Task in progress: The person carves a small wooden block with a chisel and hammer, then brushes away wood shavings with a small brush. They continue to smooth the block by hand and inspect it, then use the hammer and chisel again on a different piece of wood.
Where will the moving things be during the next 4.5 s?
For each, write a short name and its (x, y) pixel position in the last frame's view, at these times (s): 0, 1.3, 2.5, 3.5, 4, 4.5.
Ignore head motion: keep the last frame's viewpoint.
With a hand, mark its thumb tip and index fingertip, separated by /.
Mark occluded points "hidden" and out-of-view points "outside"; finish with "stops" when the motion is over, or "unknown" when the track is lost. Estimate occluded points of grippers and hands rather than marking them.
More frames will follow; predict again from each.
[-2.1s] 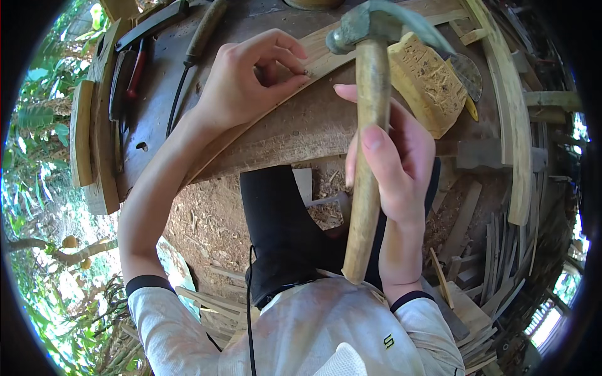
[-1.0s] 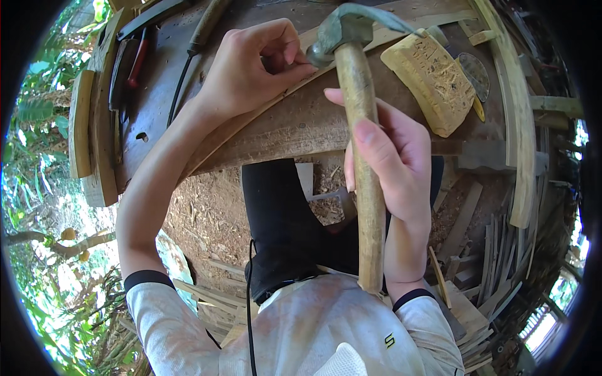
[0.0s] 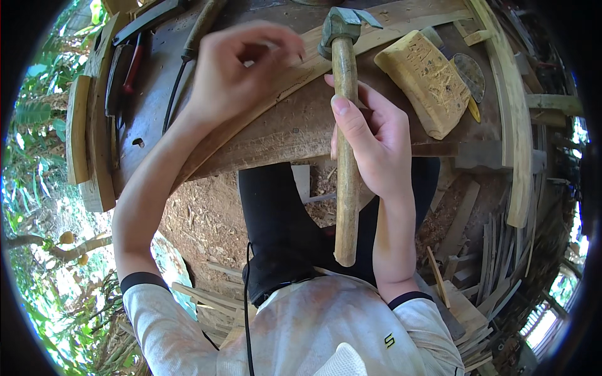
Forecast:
claw hammer with wooden handle: (346, 102) (310, 98) (157, 88) (163, 113) stops
round sandpaper disc: (468, 78) (468, 78) (468, 78) (479, 77) (431, 90) (426, 105)
left hand: (294, 54)/(297, 39) (316, 183)/(311, 157) (165, 151)/(153, 144) (423, 133)/(376, 43) (413, 128)/(388, 41) (405, 138)/(398, 32)
right hand: (333, 100)/(323, 83) (313, 83)/(309, 81) (358, 116)/(351, 92) (478, 86)/(477, 75) (424, 103)/(422, 82) (419, 117)/(414, 97)

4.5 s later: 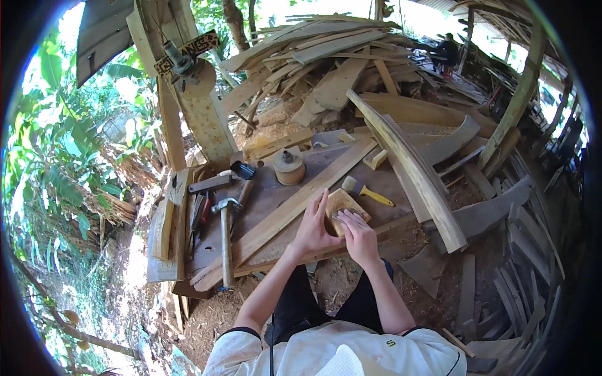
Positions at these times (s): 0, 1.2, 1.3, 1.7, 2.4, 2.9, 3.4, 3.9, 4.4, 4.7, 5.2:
round sandpaper disc: (345, 217) hidden hidden hidden hidden (333, 205) (347, 225) (332, 212) (363, 218) (354, 228) (346, 223)
left hand: (346, 238)/(324, 188) (349, 244)/(310, 190) stops
right hand: (344, 224)/(340, 216) (333, 212)/(329, 200) (333, 210)/(329, 199) (349, 233)/(343, 219) (343, 215)/(337, 202) (332, 213)/(325, 202) (348, 234)/(343, 221) (333, 223)/(328, 210) (356, 231)/(353, 219) (354, 237)/(350, 224) (347, 234)/(342, 221)

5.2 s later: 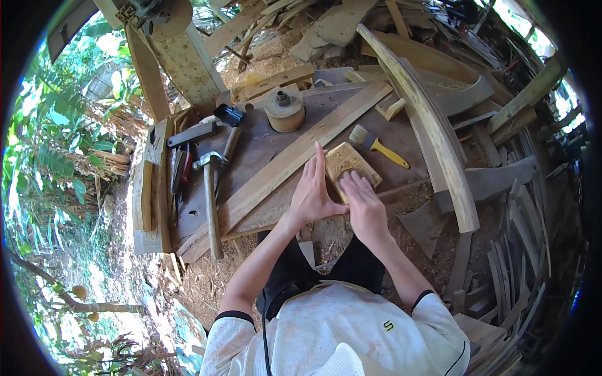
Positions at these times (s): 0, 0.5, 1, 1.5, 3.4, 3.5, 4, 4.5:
small carved wooden block: (351, 172) (343, 169) (343, 171) (348, 171) (349, 185) (346, 184) (342, 193) (334, 181)
round sandpaper disc: (351, 181) hidden hidden hidden (371, 171) (368, 171) (361, 166) (355, 162)
left hand: (353, 209)/(311, 142) (351, 203)/(306, 141) (352, 205)/(306, 143) (352, 206)/(308, 144) (347, 212)/(357, 167) (342, 211)/(357, 175) (343, 209)/(335, 177) (343, 187)/(327, 167)
right hand: (352, 195)/(347, 179) (345, 167)/(338, 151) (335, 152)/(329, 137) (347, 183)/(340, 168) (371, 176)/(366, 166) (372, 179)/(367, 169) (368, 175)/(359, 164) (367, 169)/(354, 162)

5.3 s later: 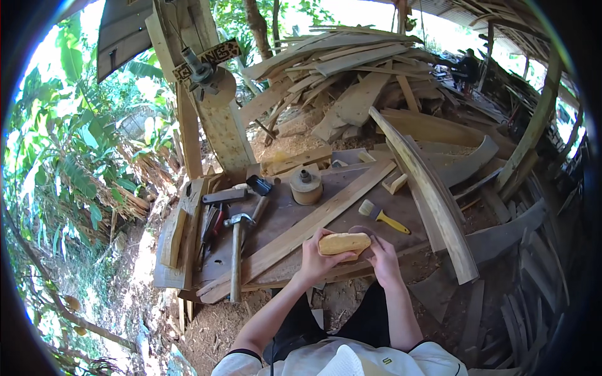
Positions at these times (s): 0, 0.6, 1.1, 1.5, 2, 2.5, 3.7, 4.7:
small carved wooden block: (343, 245) (339, 244) (340, 245) (334, 246) (334, 246) (332, 248) (333, 252) (337, 263)
round sandpaper disc: (362, 236) (354, 234) (359, 232) (359, 251) (359, 253) (358, 245) (350, 240) (353, 251)
left hand: (354, 253)/(334, 235) (348, 251)/(328, 234) (347, 251)/(327, 234) (344, 252)/(323, 235) (344, 253)/(321, 237) (343, 255)/(318, 240) (345, 259)/(320, 243) (348, 272)/(331, 255)
right hand: (373, 233)/(361, 231) (365, 229)/(353, 230) (367, 233)/(355, 232) (363, 242)/(351, 239) (360, 248)/(352, 246) (362, 249)/(356, 242) (363, 241)/(352, 245) (361, 255)/(352, 243)

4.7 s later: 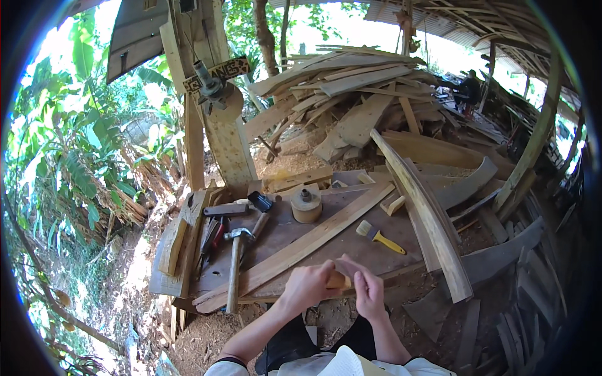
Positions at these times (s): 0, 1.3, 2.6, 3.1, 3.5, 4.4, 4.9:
small carved wooden block: (331, 280) (319, 274) (320, 277) (318, 279) stops
left hand: (342, 289)/(326, 273) (332, 274)/(325, 233) (337, 281)/(323, 236) stops
right hand: (355, 273)/(347, 261) (348, 270)/(342, 260) (346, 267)/(338, 258) stops

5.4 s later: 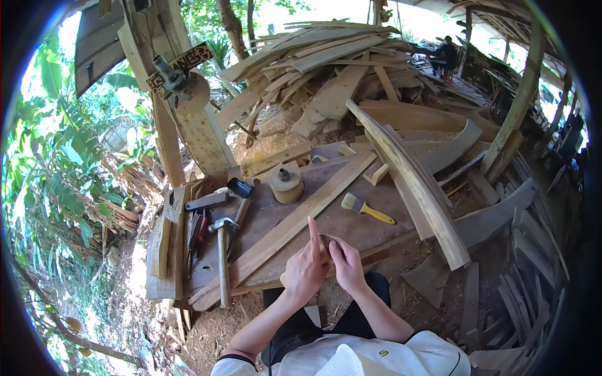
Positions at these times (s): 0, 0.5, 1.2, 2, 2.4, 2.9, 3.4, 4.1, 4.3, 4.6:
small carved wooden block: (308, 264) (309, 262) (326, 268) (326, 253) (328, 251) (335, 252) (333, 250) stops
round sandpaper disc: (328, 243) (331, 245) (349, 251) (331, 238) (344, 230) (334, 239) (342, 233) (339, 238) (345, 230) (344, 229)
left hand: (329, 263)/(306, 219) (328, 262)/(306, 216) (320, 277)/(297, 234) (327, 266)/(316, 247) (336, 260)/(324, 240) (339, 261)/(331, 243) (344, 253)/(333, 240) stops
right hand: (333, 241)/(324, 237) (331, 244)/(324, 239) (332, 263)/(335, 248) (328, 251)/(322, 238) (339, 240)/(331, 232) (339, 242)/(331, 232) (350, 238)/(336, 228) (350, 239)/(338, 230) (351, 235)/(340, 228) (352, 232)/(340, 227)

